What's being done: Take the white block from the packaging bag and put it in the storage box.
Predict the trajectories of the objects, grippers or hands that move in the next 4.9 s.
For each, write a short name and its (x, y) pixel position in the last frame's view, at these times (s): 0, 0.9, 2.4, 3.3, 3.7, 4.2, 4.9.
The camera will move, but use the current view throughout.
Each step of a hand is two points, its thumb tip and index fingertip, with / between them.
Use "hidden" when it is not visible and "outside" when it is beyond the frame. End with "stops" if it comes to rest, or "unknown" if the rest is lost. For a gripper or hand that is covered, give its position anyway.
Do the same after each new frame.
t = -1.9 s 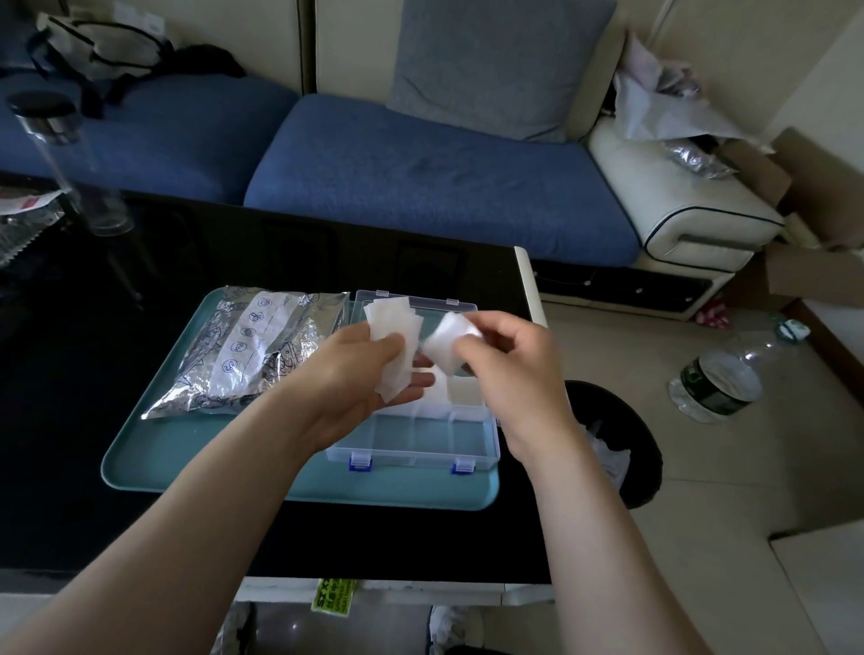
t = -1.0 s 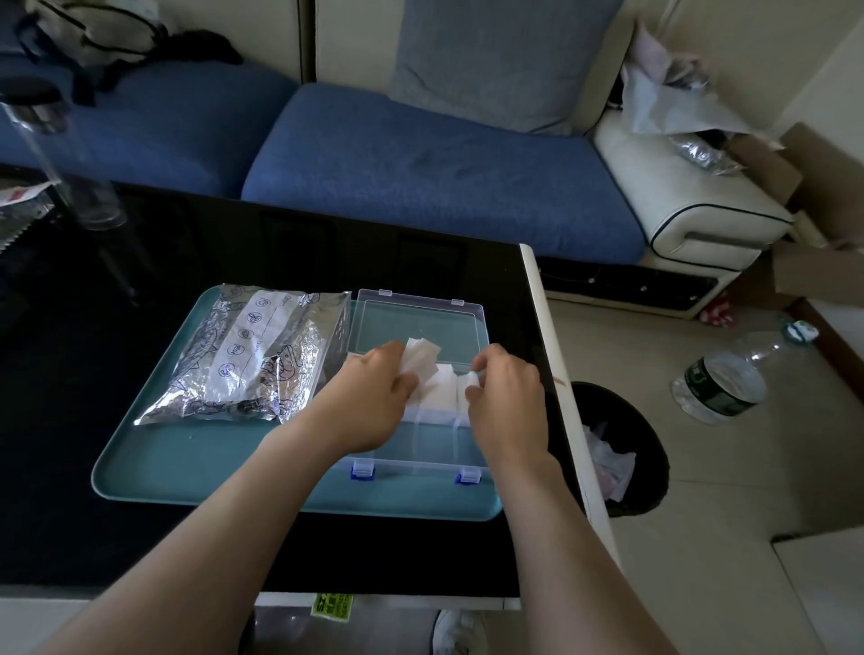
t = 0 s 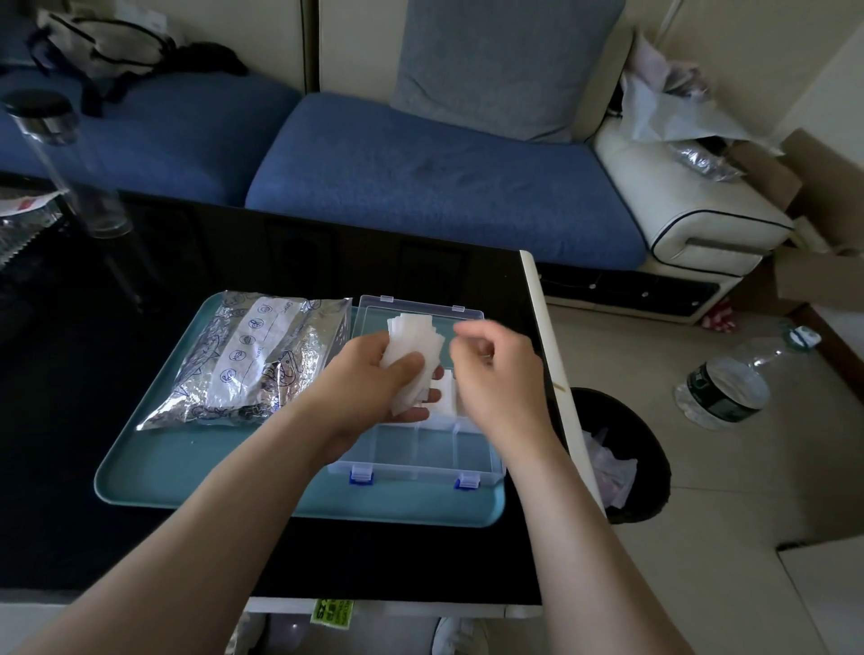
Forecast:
stack of white pads: (413, 355) (412, 358) (422, 370) (410, 383) (411, 382) (412, 386) (411, 374)
left hand: (415, 358)/(425, 357) (403, 344)/(431, 356) (393, 394)/(444, 388) (389, 313)/(438, 362) (393, 344)/(425, 360) (390, 355)/(413, 368) (394, 337)/(421, 356)
right hand: (461, 345)/(456, 329) (409, 364)/(429, 352) (431, 362)/(428, 345) (408, 390)/(403, 334) (410, 387)/(407, 342) (416, 394)/(403, 358) (404, 381)/(414, 333)

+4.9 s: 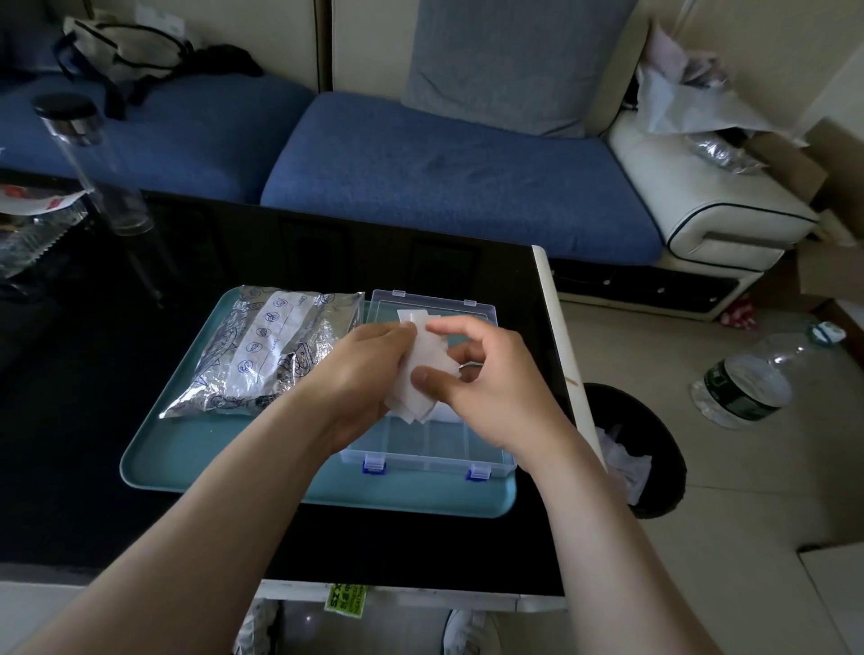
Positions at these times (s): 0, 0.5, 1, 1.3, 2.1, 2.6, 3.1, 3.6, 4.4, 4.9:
silver foil packaging bag: (269, 348) (269, 348) (269, 348) (269, 348) (269, 348) (269, 348) (269, 348) (269, 348) (269, 348) (251, 341)
stack of white pads: (423, 365) (430, 360) (439, 362) (434, 365) (446, 373) (454, 380) (459, 362) (490, 382) (471, 387) (494, 393)
left hand: (406, 328)/(433, 348) (405, 331)/(426, 357) (433, 362)/(447, 384) (423, 319)/(442, 371) (468, 344)/(465, 408) (462, 379)/(473, 398) (438, 372)/(461, 363) (430, 405)/(455, 388) (404, 367)/(427, 344) (317, 336)/(286, 333)
right hand: (416, 371)/(426, 324) (429, 360)/(437, 329) (410, 398)/(445, 303) (392, 405)/(431, 315) (415, 406)/(438, 356) (423, 414)/(434, 341) (468, 358)/(456, 347) (507, 381)/(501, 352) (488, 387)/(479, 386) (403, 346)/(380, 328)

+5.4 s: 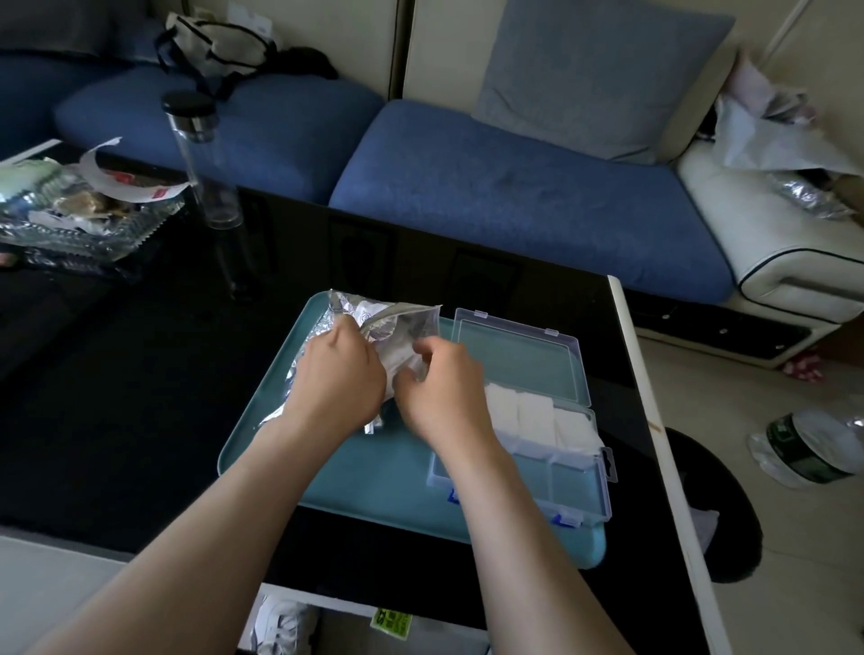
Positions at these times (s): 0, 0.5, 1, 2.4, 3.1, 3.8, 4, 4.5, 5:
silver foil packaging bag: (354, 351) (357, 352) (370, 387) (372, 378) (367, 390) (341, 382) stops
stack of white pads: hidden hidden hidden (413, 354) (432, 360) (526, 321) (539, 329) (552, 344) (508, 336)
left hand: (353, 339)/(349, 354) (346, 344)/(344, 343) (372, 322)/(363, 364) (367, 316)/(360, 355) (420, 381)/(400, 351) (523, 306)/(511, 356) (535, 317)/(548, 336) (534, 339)/(545, 342) (497, 338)/(501, 335)
right hand: (411, 368)/(415, 344) (400, 376)/(394, 348) (402, 351)/(404, 345) (445, 353)/(427, 332) (454, 338)/(444, 334) (548, 324)/(546, 308) (563, 330)/(559, 313) (564, 364)/(577, 337) (615, 372)/(593, 355)

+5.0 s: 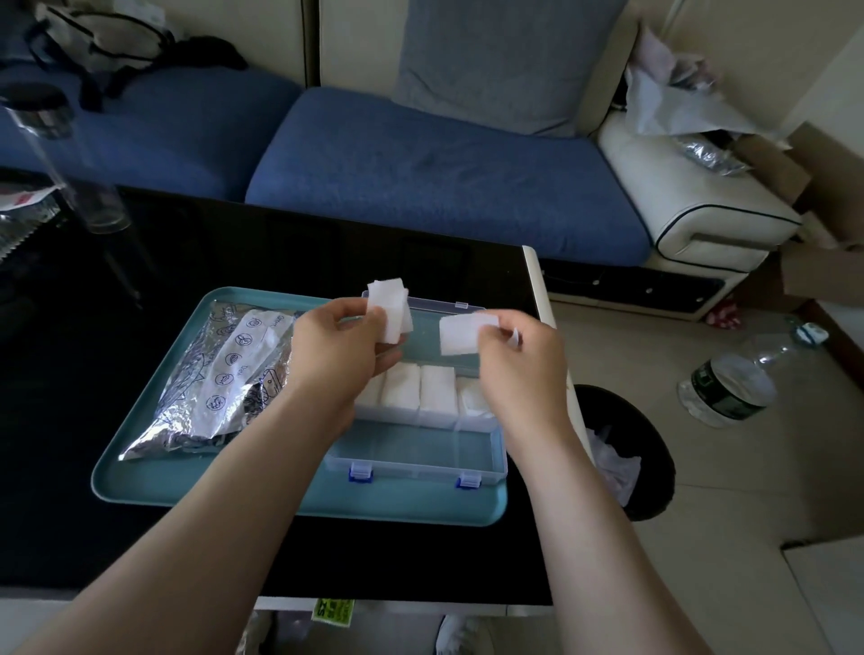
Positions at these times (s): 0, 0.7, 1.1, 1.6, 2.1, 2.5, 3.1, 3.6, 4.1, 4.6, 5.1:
stack of white pads: (389, 309) (427, 339) (422, 332) (435, 337) (435, 337) (412, 330) (427, 332) (430, 335) (433, 339) (453, 335) (484, 380)
left hand: (377, 312)/(383, 309) (411, 347)/(425, 346) (401, 339)/(417, 333) (405, 340)/(434, 338) (417, 343)/(438, 341) (393, 336)/(409, 333) (410, 310)/(436, 329) (421, 308)/(446, 332) (431, 317)/(449, 338) (440, 348)/(445, 353) (431, 396)/(456, 394)
right hand: (492, 332)/(470, 318) (475, 309)/(466, 294) (488, 306)/(474, 284) (437, 314)/(442, 302) (459, 307)/(442, 324) (515, 301)/(500, 295) (430, 328)/(438, 277) (403, 353)/(442, 326) (408, 363)/(440, 371) (425, 355)/(457, 307) (496, 368)/(495, 346)

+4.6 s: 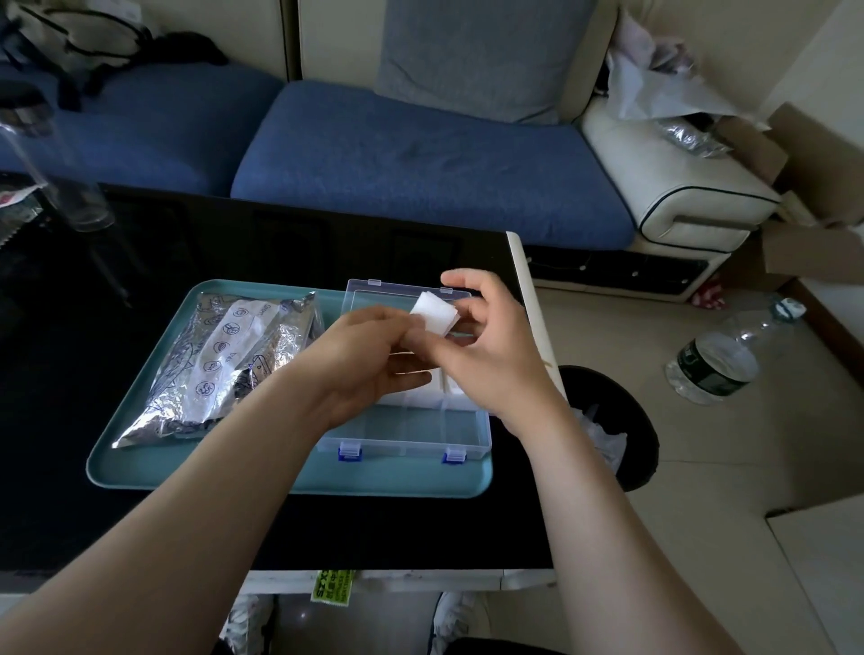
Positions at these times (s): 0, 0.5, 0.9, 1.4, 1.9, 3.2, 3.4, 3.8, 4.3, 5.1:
silver foil packaging bag: (220, 363) (220, 363) (220, 363) (220, 363) (220, 363) (223, 361) (230, 360) (249, 371) (241, 366) (235, 366)
stack of white pads: (433, 315) (468, 360) (463, 372) (457, 375) stops
loose bunch of white pads: hidden hidden hidden hidden hidden hidden hidden hidden (267, 342) (290, 316)
left hand: (422, 327)/(427, 333) (416, 375)/(440, 373) (422, 406)/(440, 385) (425, 408)/(443, 384) (422, 405)/(444, 388) (230, 331)/(236, 327) (221, 331)/(219, 321) (223, 336)/(200, 317) (207, 329)/(197, 309) (270, 336)/(252, 300)
right hand: (406, 333)/(435, 286) (479, 347)/(477, 326) (462, 372)/(471, 339) (481, 374)/(480, 366) (466, 402)/(463, 390) (313, 359)/(302, 360) (308, 359)/(304, 369) (285, 346)/(288, 364) (284, 339)/(275, 321) (302, 327)/(307, 305)

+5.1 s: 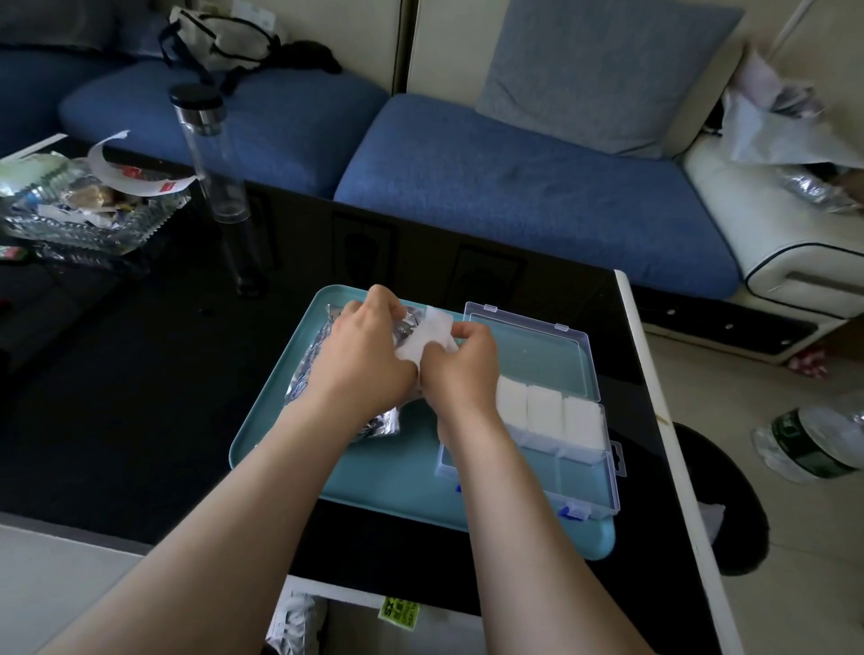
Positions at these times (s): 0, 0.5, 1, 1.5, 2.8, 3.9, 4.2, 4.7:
silver foil packaging bag: (358, 375) (357, 378) (341, 378) stops
loose bunch of white pads: (428, 338) (455, 331) (516, 316) (552, 326) (572, 348) (567, 350) (562, 358) (556, 351)
left hand: (414, 358)/(401, 319) (437, 378)/(404, 324) (446, 323)/(458, 340) (547, 324)/(560, 328) (556, 327)/(572, 338) (546, 320)/(576, 343) (548, 330)/(573, 342) (530, 323)/(546, 332)
right hand: (439, 351)/(445, 330) (461, 351)/(478, 318) (519, 328)/(539, 294) (574, 321)/(571, 310) (596, 342)/(602, 332) (586, 350)/(584, 325) (567, 350)/(585, 334) (600, 353)/(594, 325)

